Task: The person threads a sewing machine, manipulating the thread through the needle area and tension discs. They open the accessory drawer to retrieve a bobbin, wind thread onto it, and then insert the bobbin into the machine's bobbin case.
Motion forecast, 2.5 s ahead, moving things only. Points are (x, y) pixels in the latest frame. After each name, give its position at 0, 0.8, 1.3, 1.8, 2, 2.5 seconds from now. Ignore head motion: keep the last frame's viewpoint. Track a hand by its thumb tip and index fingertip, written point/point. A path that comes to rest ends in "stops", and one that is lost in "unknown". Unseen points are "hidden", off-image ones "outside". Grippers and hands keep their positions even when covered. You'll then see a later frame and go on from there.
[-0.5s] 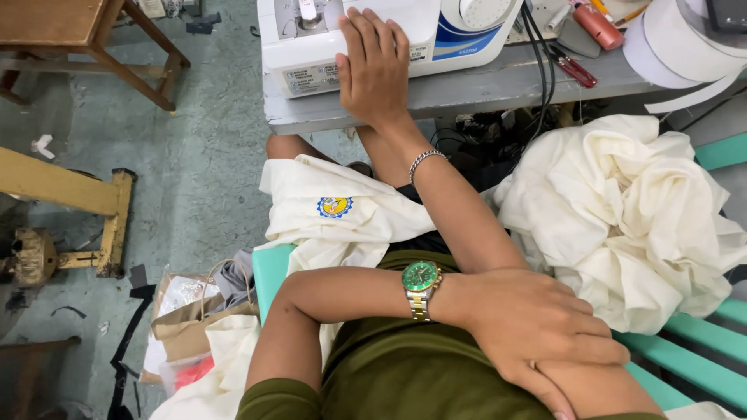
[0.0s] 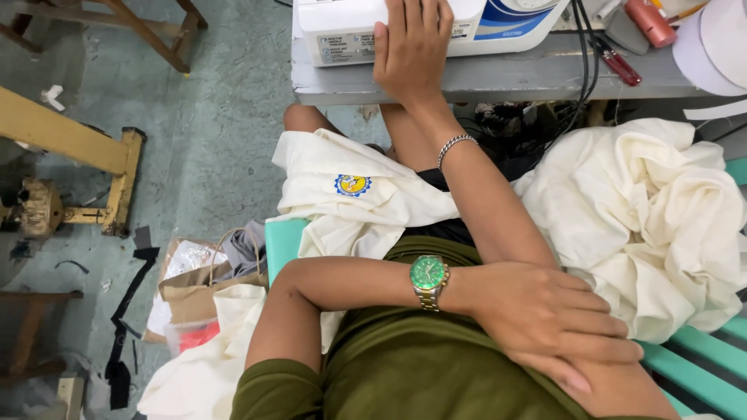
white cloth with blue and yellow logo: (354, 201) (363, 216) (367, 218) (377, 212) (383, 217) (378, 221)
red-handled thread snips: (616, 63) (616, 63) (616, 63) (630, 70) (636, 73) (650, 81)
left hand: (582, 392)/(633, 349) (383, 179)/(378, 152) (379, 191)/(372, 175) (388, 211)/(393, 202) (394, 219)/(393, 213) (398, 227)/(395, 228)
right hand: (378, 24)/outside (537, 55)/(586, 43) unknown

